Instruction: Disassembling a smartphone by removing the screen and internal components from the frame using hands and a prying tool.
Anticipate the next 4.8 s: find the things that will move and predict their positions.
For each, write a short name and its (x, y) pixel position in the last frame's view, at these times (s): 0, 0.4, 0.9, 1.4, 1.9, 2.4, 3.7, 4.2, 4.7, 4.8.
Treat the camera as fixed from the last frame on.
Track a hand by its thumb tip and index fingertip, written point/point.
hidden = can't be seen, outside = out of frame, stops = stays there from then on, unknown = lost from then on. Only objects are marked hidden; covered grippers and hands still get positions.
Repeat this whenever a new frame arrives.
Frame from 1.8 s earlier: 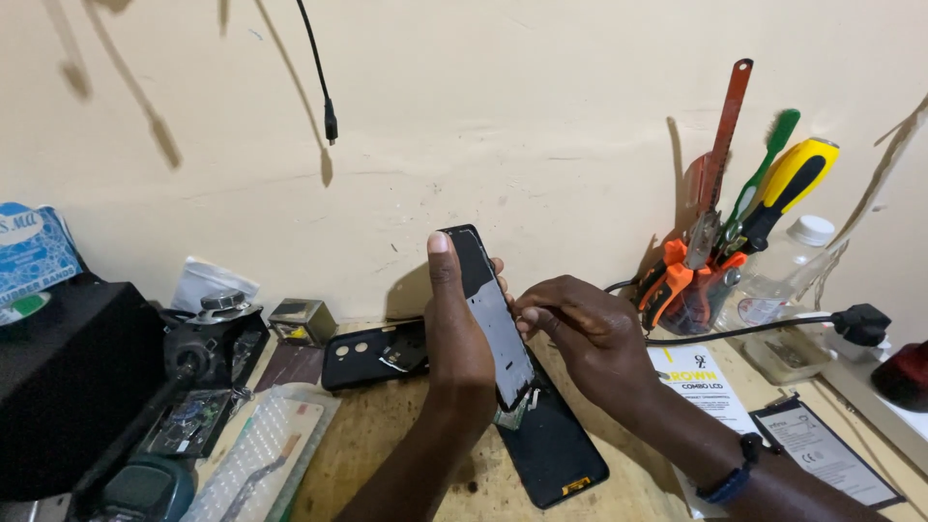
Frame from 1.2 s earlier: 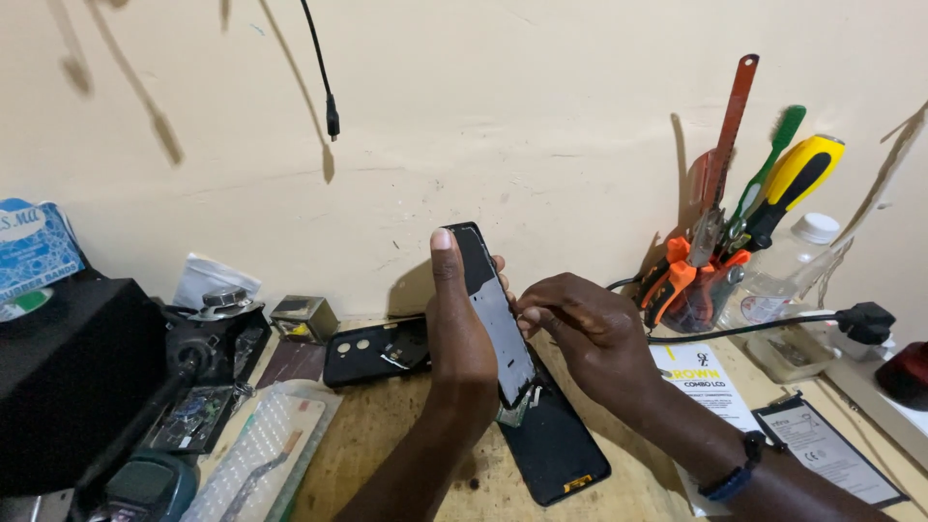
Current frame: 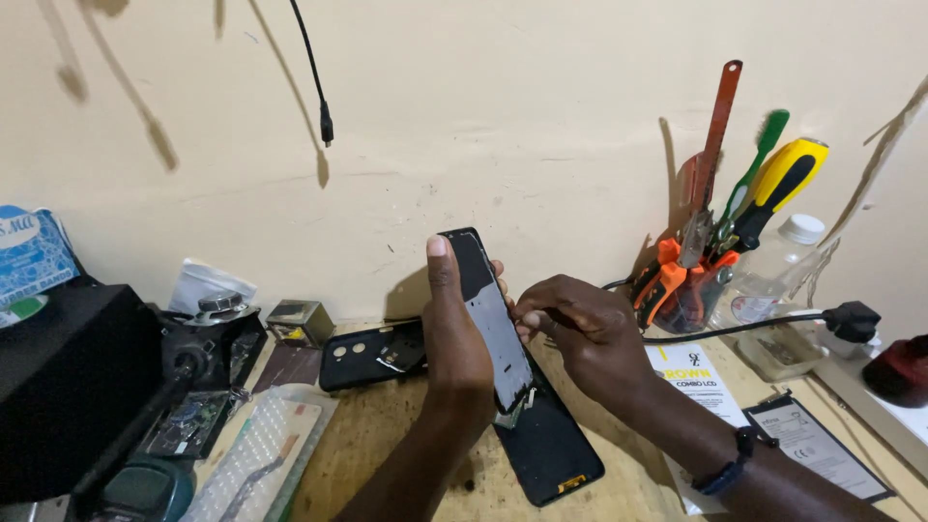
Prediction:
black and silver smartphone frame: (493, 319) (485, 315) (479, 315) (463, 298) (543, 328) (544, 353) stops
left hand: (436, 250)/(507, 265) (425, 251)/(498, 258) (410, 250)/(494, 258) (382, 251)/(470, 238) (373, 217)/(481, 221) (515, 272)/(604, 312) (514, 278)/(558, 282) (516, 274)/(571, 279) (507, 279)/(536, 286) (511, 276)/(539, 284)
right hand: (533, 301)/(512, 302) (533, 303)/(517, 308) (531, 310)/(516, 317) (543, 293)/(521, 286) (599, 258)/(585, 271) (563, 245)/(553, 183) (567, 288)/(527, 278) (558, 278)/(527, 273) (527, 290)/(511, 295) (532, 285)/(513, 286)

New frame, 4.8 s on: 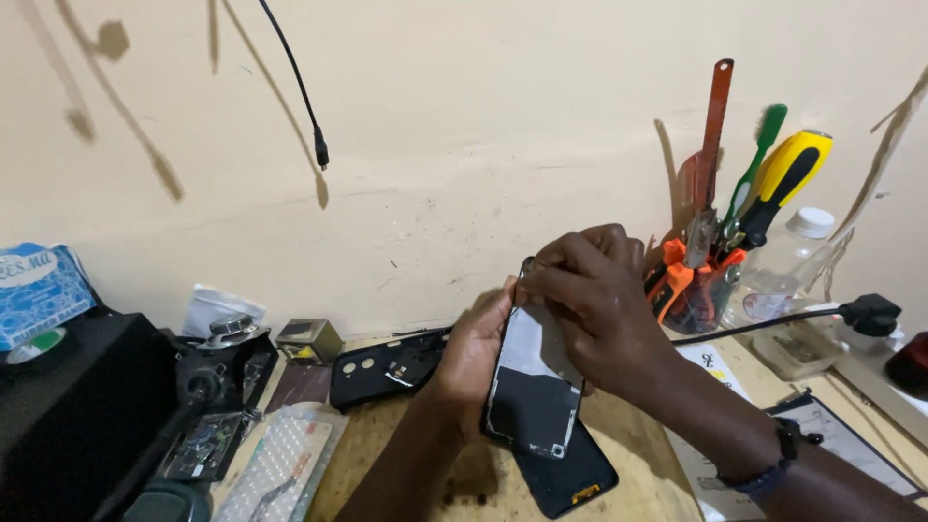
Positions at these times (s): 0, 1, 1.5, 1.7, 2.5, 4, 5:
black and silver smartphone frame: (538, 361) (512, 338) (509, 347) (510, 355) (497, 340) (472, 320) (467, 320)
green toothbrush: (753, 164) (753, 164) (579, 258) (550, 345) (560, 239) (506, 332) (757, 202)
left hand: (508, 283)/(536, 289) (476, 269)/(551, 281) (473, 266)/(566, 296) (490, 271)/(550, 256) (474, 271)/(539, 275) (425, 263)/(475, 226) (424, 250)/(504, 258)
right hand: (526, 291)/(507, 294) (746, 187)/(753, 196) (622, 271)/(558, 243) (563, 331)/(546, 339) (571, 235)/(565, 240) (514, 328)/(517, 331) (758, 224)/(729, 183)

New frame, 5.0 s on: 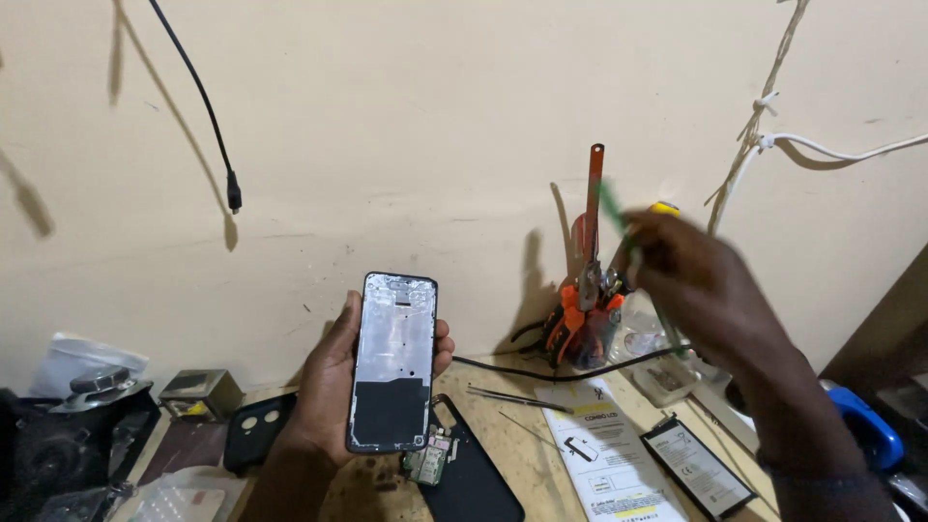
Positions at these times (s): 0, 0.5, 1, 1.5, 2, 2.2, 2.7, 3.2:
black and silver smartphone frame: (393, 364) (398, 362) (398, 364) (398, 364) (399, 367) (400, 366) (411, 421) (431, 436)
green toothbrush: (638, 258) (628, 220) (624, 220) (623, 230) (614, 240) (619, 242) stops
left hand: (351, 294)/(430, 302) (358, 294)/(438, 307) (357, 296)/(436, 306) (357, 297)/(435, 304) (359, 300)/(439, 309) (360, 301)/(440, 310) (401, 324)/(479, 383) (344, 303)/(409, 356)
right hand: (639, 276)/(617, 241) (630, 246)/(621, 232) (620, 234)/(616, 224) (625, 244)/(624, 231) (617, 260)/(631, 257) (615, 253)/(627, 258) (463, 410)/(412, 318) (497, 453)/(457, 366)

